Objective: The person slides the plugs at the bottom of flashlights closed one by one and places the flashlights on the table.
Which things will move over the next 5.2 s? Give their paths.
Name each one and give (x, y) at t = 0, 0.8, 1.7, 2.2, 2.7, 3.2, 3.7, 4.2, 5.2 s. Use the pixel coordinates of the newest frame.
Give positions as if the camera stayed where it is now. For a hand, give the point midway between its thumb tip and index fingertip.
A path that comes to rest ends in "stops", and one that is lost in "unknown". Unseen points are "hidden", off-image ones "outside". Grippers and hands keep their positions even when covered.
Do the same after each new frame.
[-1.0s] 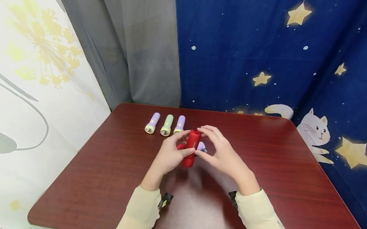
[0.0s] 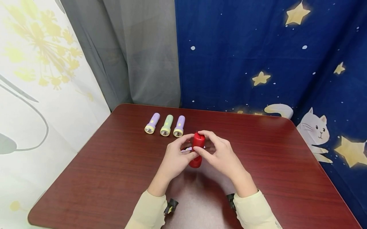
red flashlight: (197, 149) (198, 151) (197, 151) (197, 151) (196, 150) (194, 149) (191, 145) (191, 141) (193, 123)
left hand: (195, 143) (195, 145) (195, 144) (195, 145) (195, 143) (191, 139) (186, 134) (184, 133) (184, 144)
right hand: (193, 142) (193, 144) (193, 145) (194, 146) (193, 145) (194, 139) (189, 146) (188, 141) (188, 125)

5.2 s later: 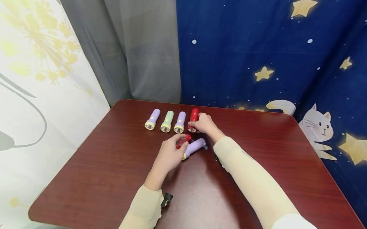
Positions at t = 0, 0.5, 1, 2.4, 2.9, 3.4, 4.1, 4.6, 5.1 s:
purple flashlight with yellow rim: (194, 148) (194, 148) (194, 148) (196, 150) (195, 150) (191, 156) hidden hidden hidden
left hand: (185, 140) (184, 142) (185, 144) (187, 151) (189, 154) (188, 143) (190, 137) (193, 140) (193, 141)
right hand: (189, 121) (188, 125) (189, 124) (197, 141) (196, 140) (193, 133) (189, 135) (192, 139) (193, 141)

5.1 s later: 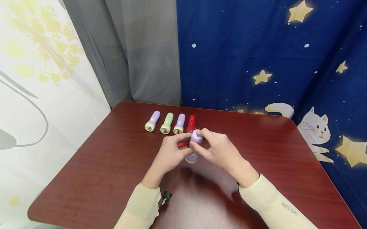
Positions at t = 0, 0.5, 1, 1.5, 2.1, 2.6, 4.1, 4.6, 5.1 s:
purple flashlight with yellow rim: (194, 146) (195, 148) (194, 148) (193, 147) (191, 146) (190, 141) (202, 116) (200, 120) (199, 122)
left hand: (192, 142) (192, 143) (192, 143) (191, 143) (191, 143) (188, 138) (177, 142) (176, 147) (175, 146)
right hand: (192, 142) (194, 143) (193, 144) (194, 144) (193, 145) (190, 137) (199, 129) stops

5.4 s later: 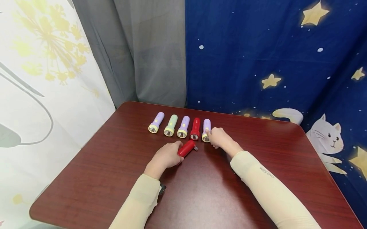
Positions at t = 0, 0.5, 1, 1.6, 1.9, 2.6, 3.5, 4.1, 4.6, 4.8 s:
red flashlight: (185, 150) (185, 151) (189, 141) (185, 132) (185, 131) (189, 129) (188, 133) stops
left hand: (180, 153) (179, 149) (179, 137) (180, 132) (182, 132) (185, 129) (186, 135) (184, 135) (184, 132) (184, 131)
right hand: (205, 137) (205, 138) (204, 131) (195, 121) (186, 120) (186, 121) (187, 130) (188, 133) (185, 128) (186, 132)

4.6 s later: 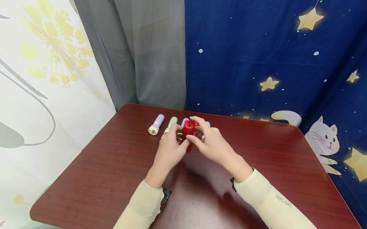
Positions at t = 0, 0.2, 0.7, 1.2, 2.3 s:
red flashlight: (188, 135) (187, 135) (191, 132) (218, 127) (218, 134)
right hand: (185, 130) (186, 134) (187, 143) (215, 137) (215, 138)

